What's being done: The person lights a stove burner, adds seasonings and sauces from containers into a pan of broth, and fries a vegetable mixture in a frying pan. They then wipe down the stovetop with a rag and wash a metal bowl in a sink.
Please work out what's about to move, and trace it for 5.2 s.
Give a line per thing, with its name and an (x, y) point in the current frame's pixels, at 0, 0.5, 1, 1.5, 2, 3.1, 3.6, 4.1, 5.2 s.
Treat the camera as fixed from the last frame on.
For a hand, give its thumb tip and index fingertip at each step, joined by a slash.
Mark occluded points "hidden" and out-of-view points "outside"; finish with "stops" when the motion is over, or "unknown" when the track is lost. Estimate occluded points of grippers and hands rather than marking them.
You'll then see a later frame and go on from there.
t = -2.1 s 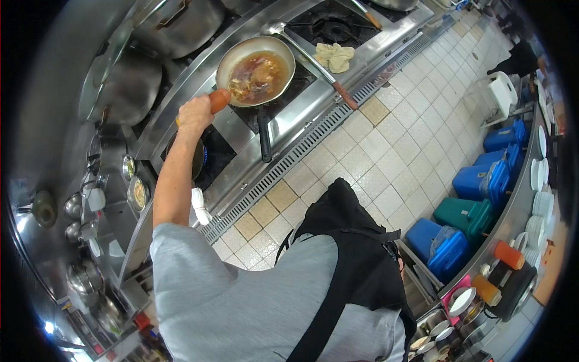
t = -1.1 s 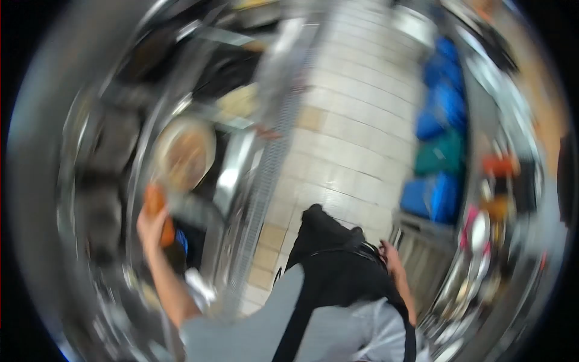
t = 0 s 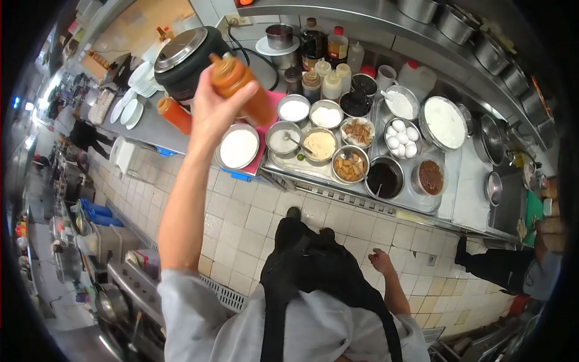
orange sauce squeeze bottle: (242, 90) (289, 34) (300, 56) (300, 60) stops
clear squeeze bottle: (322, 71) (322, 71) (322, 71) (322, 71) (322, 67) (293, 48) (219, 247) outside outside
left hand: (256, 84)/(230, 64) (297, 40)/(291, 29) (304, 65)/(303, 56) (311, 66)/(329, 62) (312, 66)/(327, 62) (288, 62)/(297, 16) (242, 253)/(215, 240) outside outside
right hand: (369, 256)/(374, 250) (356, 257)/(356, 257) (350, 236)/(356, 234) (352, 237)/(358, 233) (363, 226)/(367, 222) (287, 102)/(303, 73) (295, 228)/(280, 197) (338, 251)/(334, 244) (284, 303)/(280, 296)

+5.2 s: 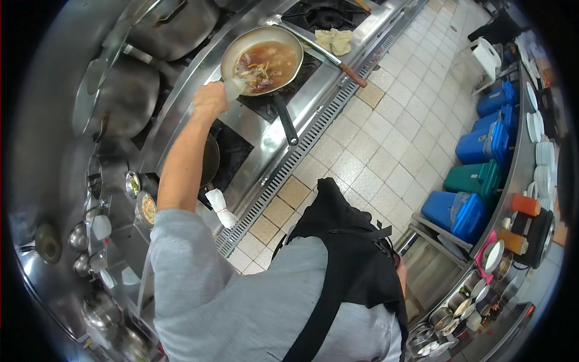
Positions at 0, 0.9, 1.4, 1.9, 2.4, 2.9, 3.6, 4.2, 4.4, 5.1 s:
clear squeeze bottle: (226, 92) (224, 88) (224, 88) (225, 87) (223, 90) (244, 101) (486, 336) (493, 344) (496, 334) hidden
left hand: (222, 103)/(217, 93) (216, 98)/(217, 90) (215, 98)/(215, 90) (217, 98)/(215, 90) (219, 102)/(213, 93) (239, 82)/(240, 67) (484, 342)/(495, 333) (496, 345)/(500, 338) (494, 337)/(501, 332) (496, 331)/(500, 328)

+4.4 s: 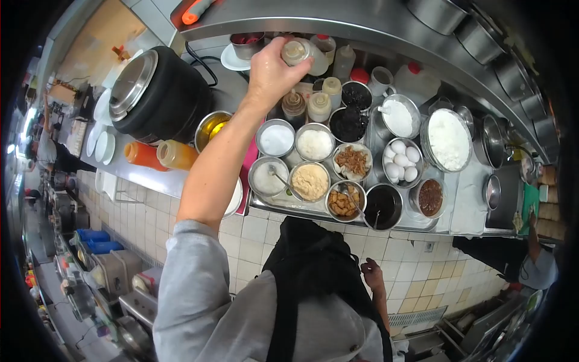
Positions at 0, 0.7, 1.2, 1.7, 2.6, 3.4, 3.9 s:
clear squeeze bottle: (304, 55) hidden hidden hidden hidden (294, 92) (294, 92)
steel ladle with brown wooden handle: outside outside outside outside (180, 350) (148, 282) (174, 252)
left hand: (311, 59)/(291, 42) (296, 73)/(286, 56) (223, 325)/(225, 321) (212, 353)/(220, 347) outside (180, 324)/(183, 329) (182, 305)/(183, 305)
right hand: (364, 266)/(368, 260) (365, 266)/(368, 259) (373, 242)/(371, 238) (318, 267)/(316, 261) (257, 302)/(257, 293) (290, 216)/(296, 197) (297, 200)/(296, 188)

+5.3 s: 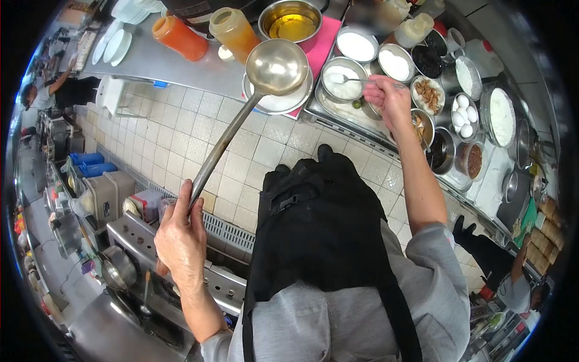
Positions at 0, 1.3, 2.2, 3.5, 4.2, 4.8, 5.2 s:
steel ladle with brown wooden handle: (222, 147) (274, 118) (277, 124) (281, 123) (245, 130) (248, 120) (246, 117)
small metal seasoning spoon: (359, 81) (399, 113) (401, 94) hidden (366, 40) (366, 40) (370, 42)
left hand: (196, 202)/(185, 182) (225, 164)/(224, 138) (232, 170)/(229, 145) (235, 172)/(231, 146) (211, 191)/(202, 167) (212, 177)/(206, 151) (211, 175)/(203, 150)
right hand: (379, 81)/(370, 79) (408, 116)/(401, 112) (409, 104)/(403, 94) (392, 102)/(387, 89) (370, 40)/(365, 38) (388, 43)/(378, 39) (378, 42)/(372, 40)

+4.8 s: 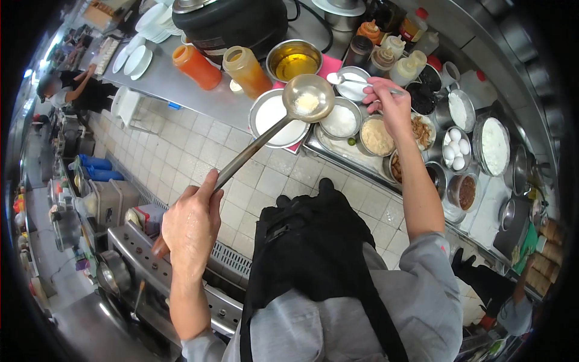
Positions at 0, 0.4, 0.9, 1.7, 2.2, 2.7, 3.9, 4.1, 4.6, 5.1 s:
steel ladle with brown wooden handle: (249, 152) (247, 150) (239, 154) (203, 182) (187, 284) (207, 350) (203, 349) (193, 348) (198, 348) (201, 352)
left hand: (215, 196)/(212, 175) (214, 194)/(209, 174) (206, 201)/(201, 182) (192, 214)/(185, 194) (203, 308)/(193, 301) (231, 355)/(227, 356) (205, 361)/(207, 358) (228, 360)/(234, 361) (232, 352)/(232, 350) (233, 355)/(233, 351)
right hand: (377, 84)/(368, 81) (370, 83)/(365, 81) (372, 80)/(366, 80) (381, 151)/(379, 140) (333, 123)/(320, 114) (216, 254)/(214, 251) (201, 347)/(208, 347) (193, 347)/(196, 345) (197, 348)/(200, 346) (199, 353)/(203, 349)

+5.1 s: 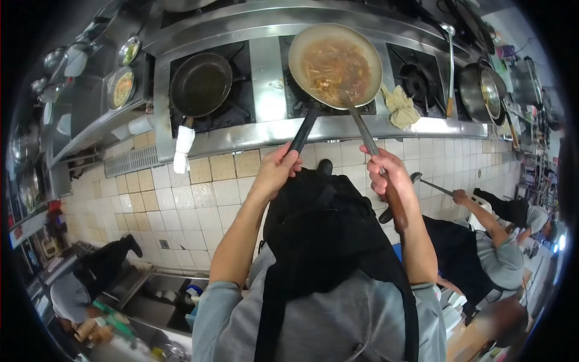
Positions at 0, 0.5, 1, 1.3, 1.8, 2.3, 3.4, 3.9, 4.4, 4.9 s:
steel ladle with brown wooden handle: (367, 140) (379, 126) (398, 125) (446, 129) (470, 128) (466, 121) (444, 119) (398, 88) (390, 87) (390, 89)
pale yellow rag: (400, 107) (400, 107) (400, 107) (400, 107) (405, 54) (382, 58) (261, 135) (243, 38) (257, 45) (263, 114)
left hand: (296, 152)/(297, 143) (287, 153)/(287, 142) (357, 161)/(359, 149) (404, 131)/(404, 110) (405, 59)/(405, 45) (398, 65)/(393, 61) (272, 149)/(269, 134) (236, 47)/(236, 31) (265, 56)/(266, 39) (269, 133)/(270, 115)
right hand: (374, 157)/(364, 150) (380, 171)/(377, 151) (411, 172)/(412, 151) (460, 174)/(451, 155) (476, 171)/(467, 162) (475, 155)/(465, 151) (455, 168)/(446, 154) (397, 119)/(404, 103) (390, 115)/(395, 99) (391, 118)/(396, 100)

